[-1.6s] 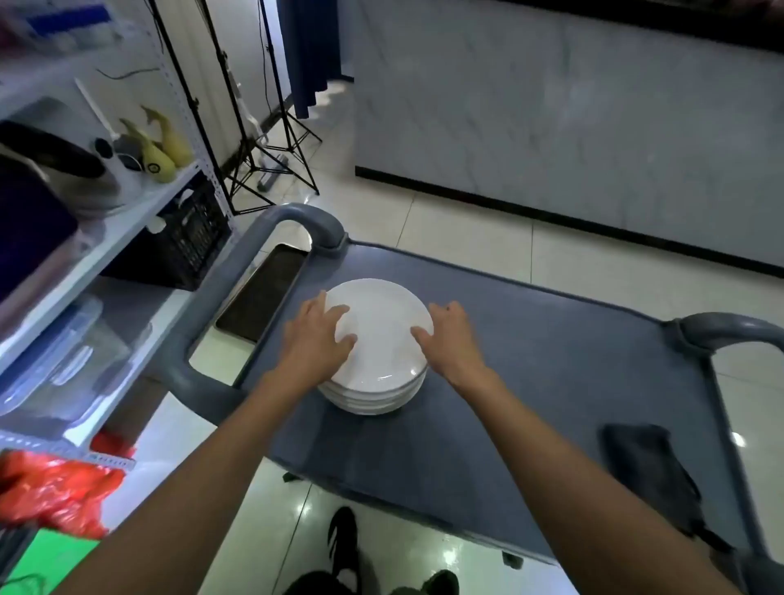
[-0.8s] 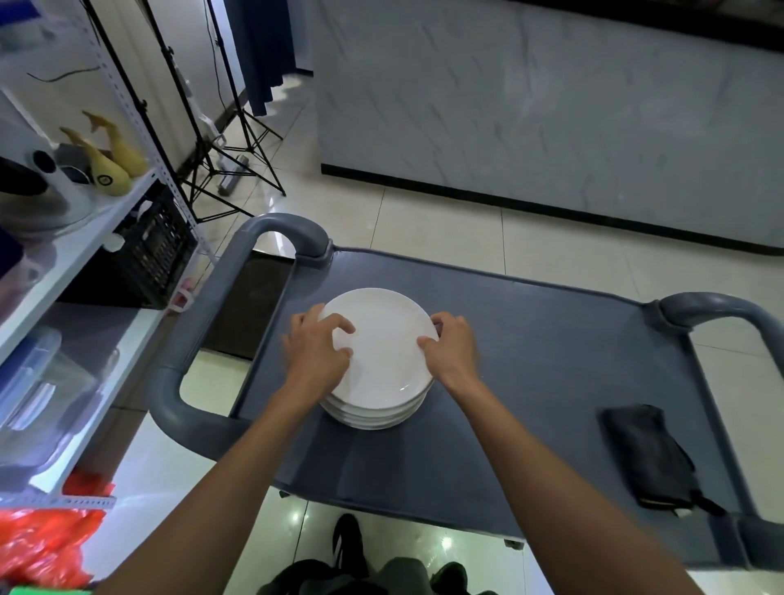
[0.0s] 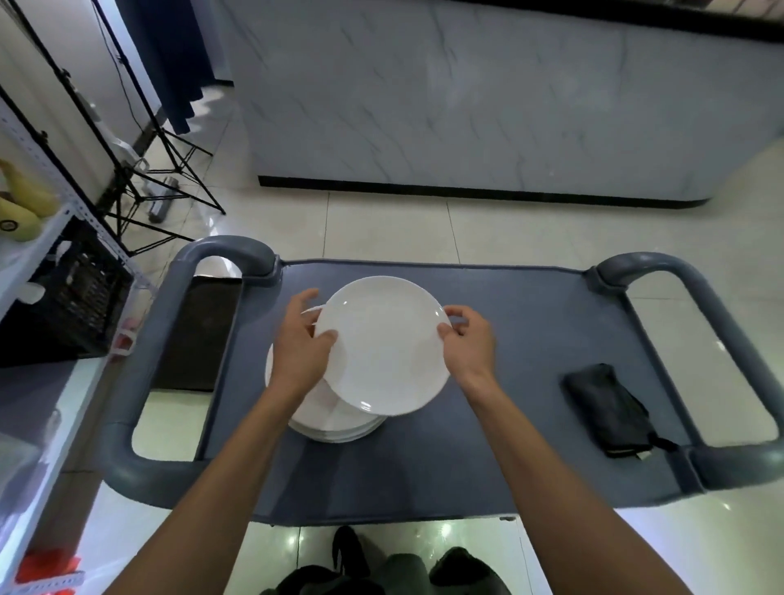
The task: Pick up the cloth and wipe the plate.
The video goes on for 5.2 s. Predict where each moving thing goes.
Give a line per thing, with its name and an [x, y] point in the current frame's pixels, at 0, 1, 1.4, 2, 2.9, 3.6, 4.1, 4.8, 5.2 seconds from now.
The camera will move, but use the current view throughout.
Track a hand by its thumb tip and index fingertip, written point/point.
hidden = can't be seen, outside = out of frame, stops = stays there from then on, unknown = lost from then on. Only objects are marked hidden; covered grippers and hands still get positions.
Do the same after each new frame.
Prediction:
white round plate: [383, 345] [521, 345] [535, 348] [552, 347] [558, 344] [540, 310] [550, 325] [572, 336] [570, 347]
dark gray cloth: [610, 411] [619, 391] [626, 391] [633, 337] [603, 299] [575, 346] [611, 304] [572, 324] [590, 298]
left hand: [332, 333]/[320, 295] [478, 346]/[487, 332] [495, 351]/[504, 337] [518, 352]/[520, 332] [524, 359]/[523, 334] [511, 334]/[512, 315] [516, 341]/[521, 319] [527, 358]/[534, 336] [535, 362]/[532, 335]
right hand: [445, 325]/[441, 314] [583, 405]/[593, 375] [602, 407]/[597, 379] [610, 344]/[610, 320] [580, 316]/[572, 291] [555, 374]/[542, 344] [591, 329]/[584, 300] [551, 350]/[534, 322] [566, 322]/[547, 293]

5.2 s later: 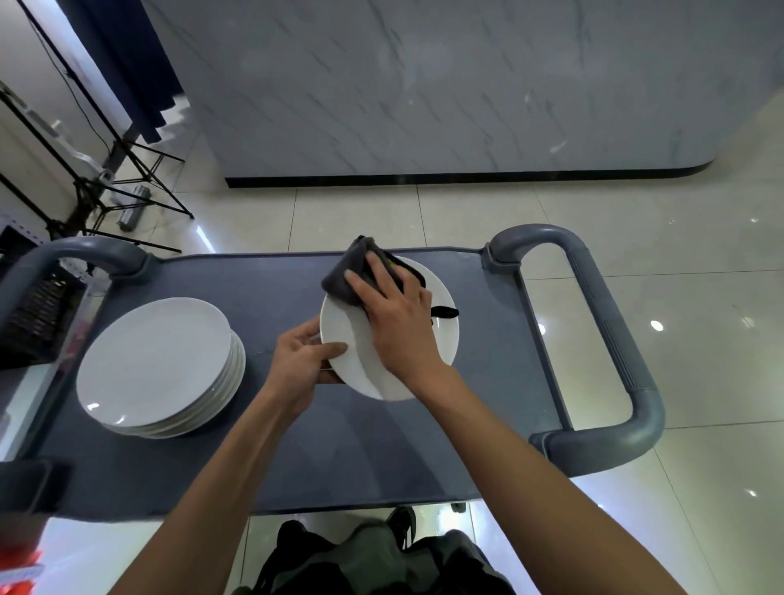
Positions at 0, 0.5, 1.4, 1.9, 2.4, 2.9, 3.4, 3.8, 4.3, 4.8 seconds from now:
white round plate: [388, 329] [362, 305] [355, 287] [364, 317] [372, 336] [362, 330] [359, 330] [363, 326] [366, 308] [350, 315]
dark gray cloth: [361, 275] [410, 277] [344, 330] [401, 272] [361, 263] [398, 276] [405, 288] [409, 296] [421, 290] [397, 313]
left hand: [344, 347]/[348, 318] [328, 335]/[329, 309] [313, 320]/[318, 300] [322, 335]/[323, 310] [327, 336]/[329, 310] [315, 336]/[316, 309] [312, 331]/[316, 305] [322, 329]/[329, 314] [295, 319]/[314, 343] [319, 314]/[336, 326]
right hand: [372, 303]/[354, 273] [422, 311]/[406, 275] [357, 367]/[333, 335] [411, 302]/[397, 266] [371, 292]/[359, 256] [395, 278]/[402, 238] [399, 297]/[403, 255] [412, 302]/[417, 268] [431, 299]/[432, 263] [413, 322]/[407, 286]

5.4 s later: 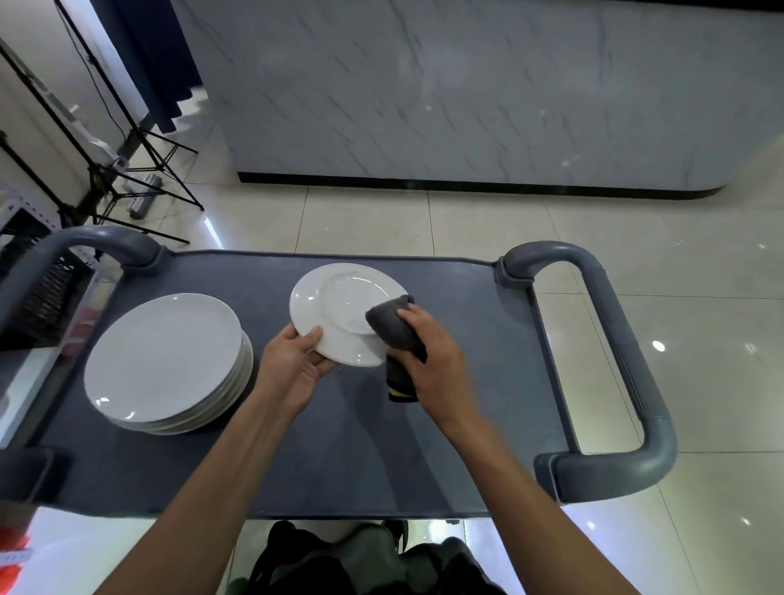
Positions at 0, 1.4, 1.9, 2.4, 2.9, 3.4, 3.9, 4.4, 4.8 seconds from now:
white round plate: [350, 314] [379, 330] [371, 324] [365, 300] [361, 294] [369, 303] [380, 329] [384, 332] [378, 320]
dark gray cloth: [396, 334] [386, 268] [420, 303] [384, 310] [382, 323] [435, 286] [375, 261] [351, 295] [407, 262]
left hand: [322, 332]/[326, 314] [348, 340]/[353, 321] [332, 338]/[337, 321] [333, 316]/[337, 300] [325, 312]/[330, 295] [322, 320]/[330, 298] [345, 333]/[352, 314] [347, 339]/[353, 321] [338, 331]/[346, 310]
right hand: [396, 350]/[402, 310] [389, 276]/[386, 251] [423, 296]/[425, 275] [384, 331]/[383, 299] [387, 349]/[379, 318] [439, 291]/[443, 262] [380, 289]/[366, 254] [364, 327]/[342, 296] [410, 271]/[408, 244]

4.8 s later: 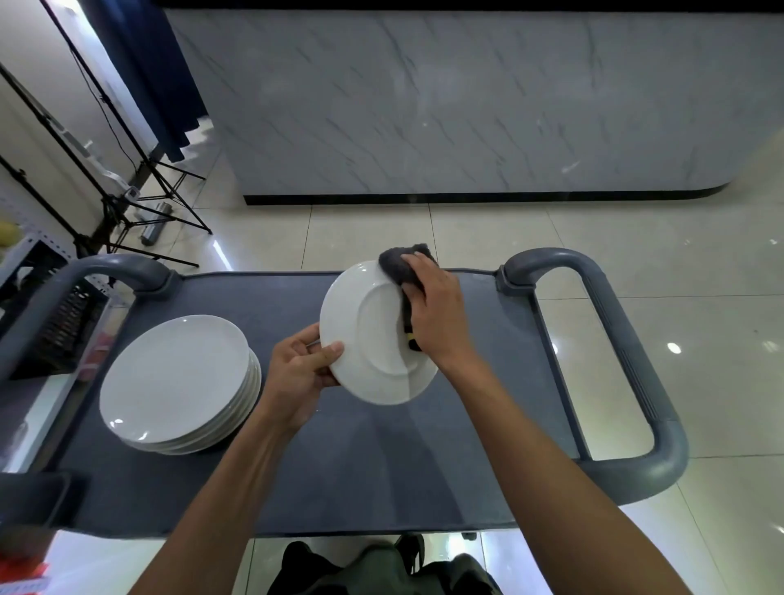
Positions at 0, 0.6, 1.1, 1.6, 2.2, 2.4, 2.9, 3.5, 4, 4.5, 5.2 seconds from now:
white round plate: [380, 332] [368, 298] [385, 303] [414, 309] [428, 346] [426, 354] [422, 363] stops
dark gray cloth: [405, 275] [398, 314] [427, 333] [485, 340] [508, 356] [502, 361] [478, 370] [458, 361] [319, 328] [148, 333] [141, 370]
left hand: [341, 346]/[348, 325] [335, 318]/[339, 300] [356, 313]/[359, 298] [392, 324]/[399, 316] [400, 389]/[423, 378] [395, 404]/[418, 393] [385, 416]/[408, 406] [392, 403]/[409, 385] [259, 351]/[268, 331] [107, 385]/[99, 376] [120, 392]/[107, 386]
right hand: [409, 284]/[406, 257] [403, 336]/[401, 305] [441, 350]/[434, 323] [497, 349]/[495, 322] [520, 364]/[520, 338] [514, 371]/[514, 342] [489, 381]/[488, 354] [471, 370]/[469, 343] [333, 335]/[326, 309] [162, 337]/[149, 317] [157, 390]/[158, 358]

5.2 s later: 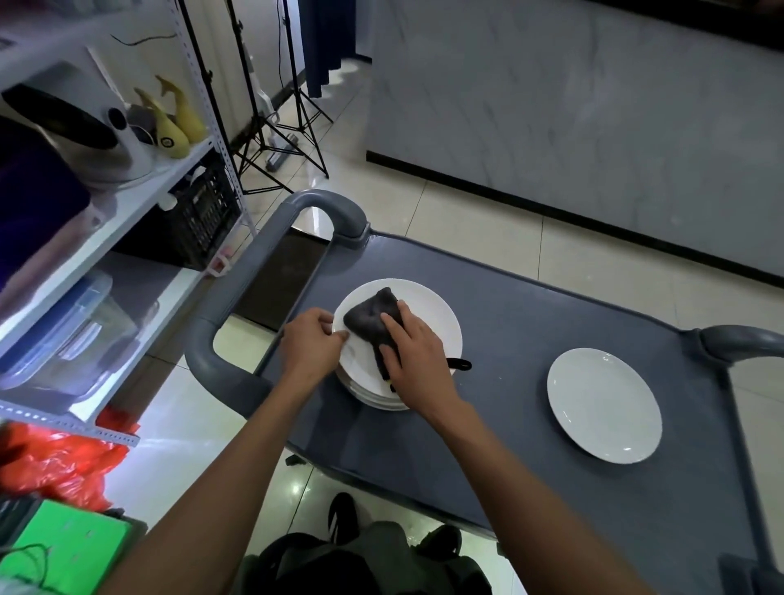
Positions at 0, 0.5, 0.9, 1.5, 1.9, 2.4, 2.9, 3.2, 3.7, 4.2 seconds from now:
dark gray cloth: [374, 321] [378, 311] [399, 309] [507, 271] [523, 309] [467, 332] [537, 305] [538, 276] [469, 302] [486, 277]
white round plate: [398, 340] [399, 331] [418, 329] [475, 327] [485, 308] [479, 289] [481, 299] [489, 323] [488, 331] [499, 344]
left hand: [347, 333]/[335, 324] [350, 316]/[349, 310] [369, 322]/[384, 296] [431, 319]/[439, 284] [438, 310]/[440, 270] [428, 294]/[435, 262] [432, 301]/[442, 268] [444, 319]/[453, 280] [440, 333]/[453, 295] [448, 342]/[463, 302]
right hand: [386, 345]/[388, 315] [392, 337]/[388, 303] [405, 336]/[397, 304] [505, 299]/[502, 264] [526, 341]/[522, 303] [461, 369]/[458, 331] [538, 341]/[537, 299] [538, 306]/[535, 267] [470, 339]/[460, 302] [479, 310]/[480, 268]

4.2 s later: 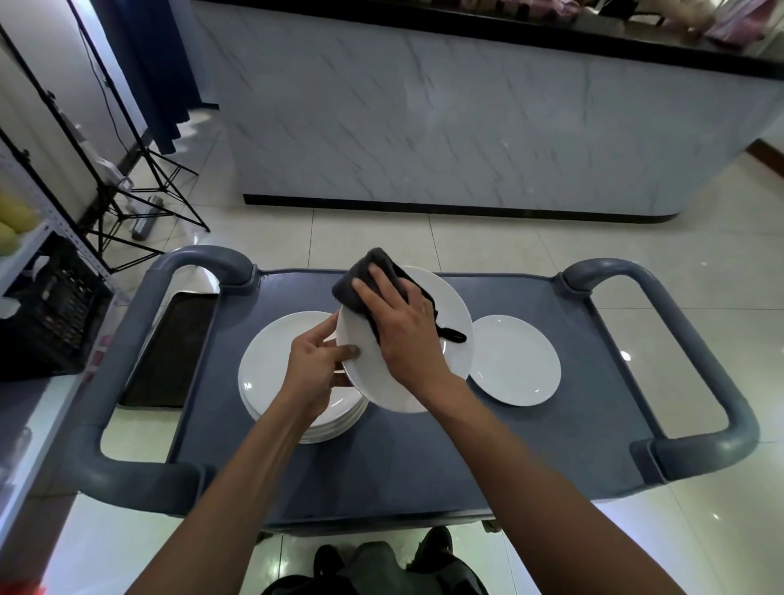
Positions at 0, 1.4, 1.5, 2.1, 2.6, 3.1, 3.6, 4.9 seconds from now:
dark gray cloth: [371, 283] [368, 341] [382, 337] [414, 266] [365, 311] [413, 268] [410, 277] [449, 295]
white round plate: [405, 339] [373, 297] [371, 298] [384, 321] [381, 322] [392, 340] [385, 336] [404, 316]
left hand: [357, 353]/[359, 312] [327, 323]/[324, 288] [326, 322]/[322, 289] [340, 335]/[338, 300] [332, 338]/[333, 299] [347, 344]/[345, 304] [336, 342]/[334, 304] [355, 321]/[367, 299]
right hand: [375, 315]/[362, 277] [371, 381]/[358, 344] [385, 376]/[370, 338] [421, 295]/[408, 259] [371, 347]/[354, 312] [416, 288]/[415, 251] [406, 292]/[416, 241] [452, 299]/[460, 264]

